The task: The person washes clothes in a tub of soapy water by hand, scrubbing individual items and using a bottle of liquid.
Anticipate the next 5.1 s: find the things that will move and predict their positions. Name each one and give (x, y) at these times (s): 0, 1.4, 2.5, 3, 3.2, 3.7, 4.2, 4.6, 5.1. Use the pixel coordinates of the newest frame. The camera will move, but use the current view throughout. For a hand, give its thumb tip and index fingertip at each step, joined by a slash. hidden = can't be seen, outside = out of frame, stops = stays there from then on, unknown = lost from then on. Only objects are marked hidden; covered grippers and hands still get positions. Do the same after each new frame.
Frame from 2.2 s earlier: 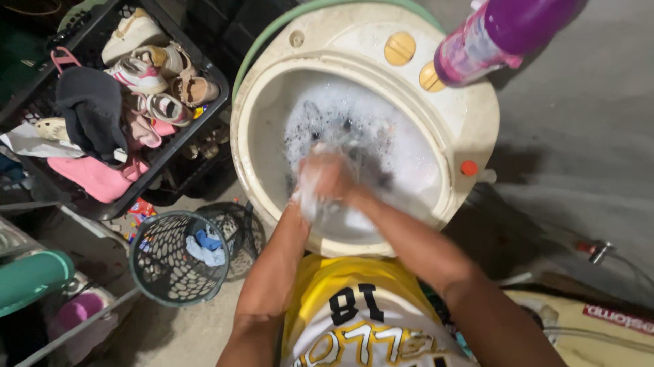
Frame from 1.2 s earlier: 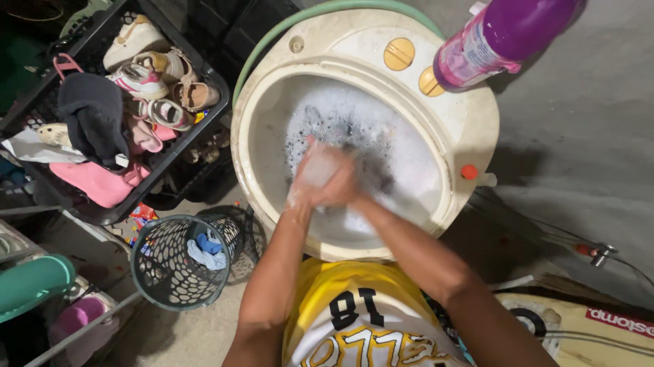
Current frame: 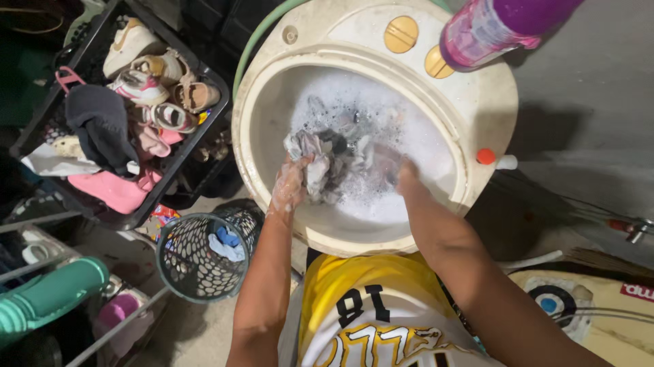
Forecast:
white and grey patterned garment: (329, 158) (340, 171) (334, 172) (334, 169) (339, 172) (335, 164) (332, 149) (336, 158) (337, 143)
left hand: (312, 157)/(307, 138) (335, 147)/(345, 160) (326, 140)/(345, 142) (322, 143)/(338, 140) (330, 153)/(343, 153) (319, 130)/(339, 133) (301, 144)/(318, 143) (309, 142)/(327, 139) (325, 140)/(329, 121)
right hand: (399, 148)/(380, 150) (347, 134)/(342, 130) (317, 145)/(320, 135) (333, 147)/(333, 143) (324, 138)/(332, 132) (326, 152)/(338, 138) (349, 116)/(335, 108) (345, 160)/(342, 138) (372, 121)/(378, 115)

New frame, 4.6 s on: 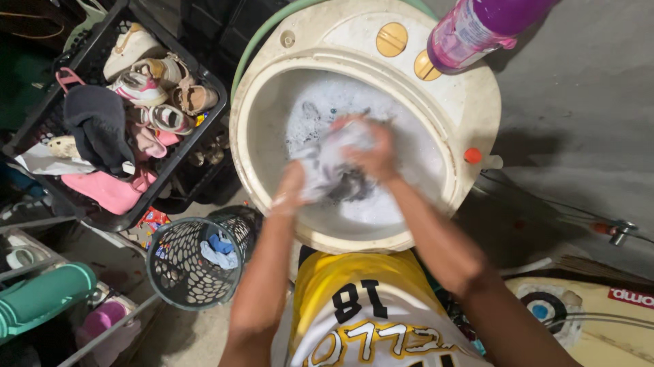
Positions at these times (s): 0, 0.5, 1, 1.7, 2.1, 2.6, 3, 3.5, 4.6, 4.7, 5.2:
white and grey patterned garment: (332, 159) (334, 144) (322, 145) (316, 159) (333, 163) (330, 154) (331, 163) (296, 151) (339, 163) (329, 169) (335, 146)
left hand: (306, 143)/(324, 141) (322, 138)/(326, 121) (304, 133)/(319, 127) (341, 145)/(355, 143) (311, 158)/(323, 158) (278, 141)/(294, 137) (326, 150)/(340, 150) (244, 137)/(289, 126) (304, 146)/(316, 149) (324, 139)/(333, 141) (340, 162)/(342, 159)
right hand: (341, 159)/(339, 139) (367, 125)/(373, 120) (380, 128)/(377, 124) (316, 168)/(325, 167) (356, 128)/(367, 125) (378, 163)/(369, 137) (334, 132)/(337, 130) (353, 179)/(352, 168) (366, 132)/(359, 118) (325, 155)/(323, 144) (374, 107)/(371, 119)

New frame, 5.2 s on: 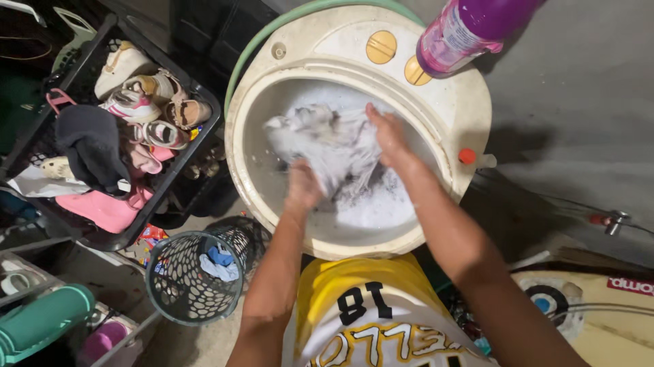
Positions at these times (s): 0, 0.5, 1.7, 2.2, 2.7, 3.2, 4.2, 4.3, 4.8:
white and grey patterned garment: (329, 145) (352, 150) (329, 162) (329, 159) (329, 145) (327, 158) (368, 141) (345, 150) (333, 144)
left hand: (334, 161)/(337, 158) (288, 139)/(320, 134) (300, 141)/(316, 145) (322, 138)/(338, 142) (318, 142)/(336, 146) (288, 138)/(300, 139) (380, 157)/(363, 159) (340, 150)/(335, 145) (312, 137)/(334, 137)
right hand: (366, 105)/(364, 116) (410, 124)/(385, 108) (333, 151)/(329, 128) (321, 160)/(325, 149) (300, 167)/(304, 162) (344, 162)/(349, 127) (342, 188)/(338, 155) (348, 159)/(348, 126) (339, 161)/(332, 120)

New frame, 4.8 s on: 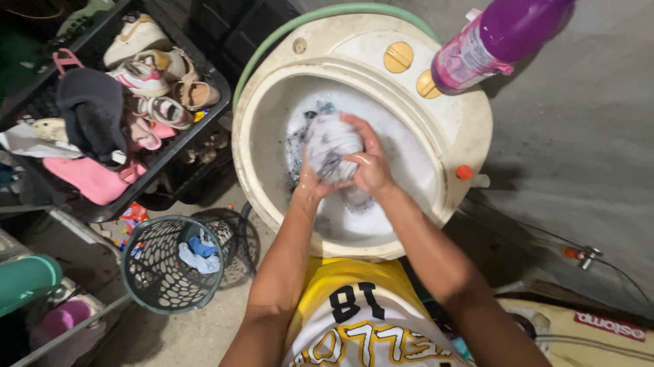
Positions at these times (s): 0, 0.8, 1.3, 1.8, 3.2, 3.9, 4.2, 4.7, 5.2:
white and grey patterned garment: (333, 149) (345, 165) (357, 158) (367, 177) (183, 251) stops
left hand: (321, 135)/(341, 138) (314, 141)/(346, 141) (355, 158)/(347, 144) (364, 187)/(364, 167) (178, 229)/(172, 229) (324, 197)/(320, 182) (322, 198)/(316, 187) (322, 194)/(313, 164) (288, 169)/(298, 158)
right hand: (348, 158)/(346, 119) (375, 151)/(360, 143) (360, 130)/(343, 134) (356, 155)/(344, 160) (155, 231)/(157, 236) (317, 151)/(320, 126) (332, 195)/(331, 176) (343, 172)/(343, 166) (364, 164)/(363, 147)

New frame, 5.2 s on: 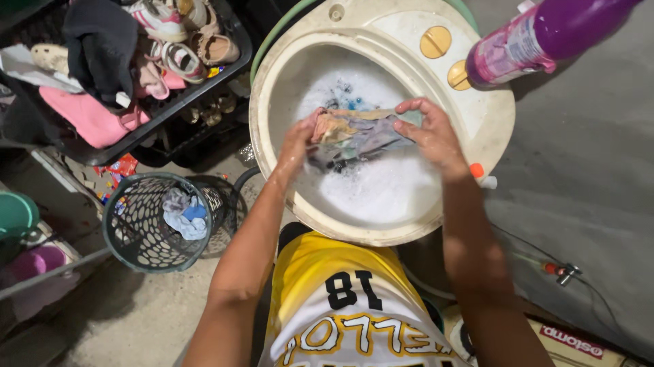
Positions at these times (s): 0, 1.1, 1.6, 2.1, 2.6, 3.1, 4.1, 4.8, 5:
orange and yellow multicolored garment: (358, 135) (348, 140) (356, 139) (378, 129) (380, 151) (358, 153) (344, 161) (334, 138) (338, 135)
left hand: (312, 124)/(322, 116) (345, 101)/(347, 117) (324, 95)/(310, 103) (377, 168)/(374, 130) (377, 166)/(373, 135) (377, 144)/(376, 149) (348, 125)/(360, 143) (341, 112)/(347, 111) (343, 117)/(345, 108)
right hand: (395, 126)/(398, 110) (359, 160)/(358, 148) (406, 134)/(403, 139) (407, 120)/(398, 119) (395, 136)/(387, 133) (366, 152)/(359, 147) (338, 140)/(349, 132) (359, 187)/(367, 187) (365, 172)/(361, 156)

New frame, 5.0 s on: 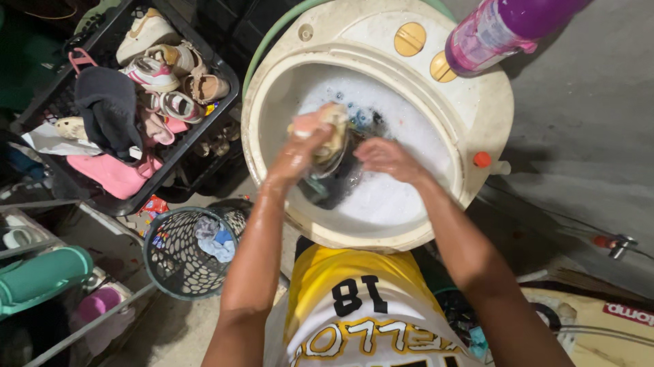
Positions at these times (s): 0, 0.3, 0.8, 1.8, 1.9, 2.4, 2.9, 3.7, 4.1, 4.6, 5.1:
orange and yellow multicolored garment: (325, 141) (309, 131) (313, 145) (341, 138) (343, 156) (325, 156) (327, 155) (345, 164) (353, 150) (363, 138) (349, 160)
left hand: (324, 123)/(327, 112) (292, 121)/(295, 102) (256, 118)/(272, 108) (341, 142)/(354, 148) (339, 143)/(353, 149) (316, 142)/(313, 141) (294, 120)/(311, 127) (338, 144)/(349, 149) (347, 179)/(343, 157) (326, 135)/(338, 130) (344, 152)/(348, 162)
right hand: (366, 168)/(361, 152) (342, 168)/(338, 164) (373, 149)/(367, 137) (328, 157)/(338, 143) (342, 137)/(356, 131) (361, 152)/(350, 158) (350, 179)/(347, 166) (341, 132)/(346, 129) (356, 120)/(353, 113) (381, 118)/(373, 102) (353, 171)/(354, 152)

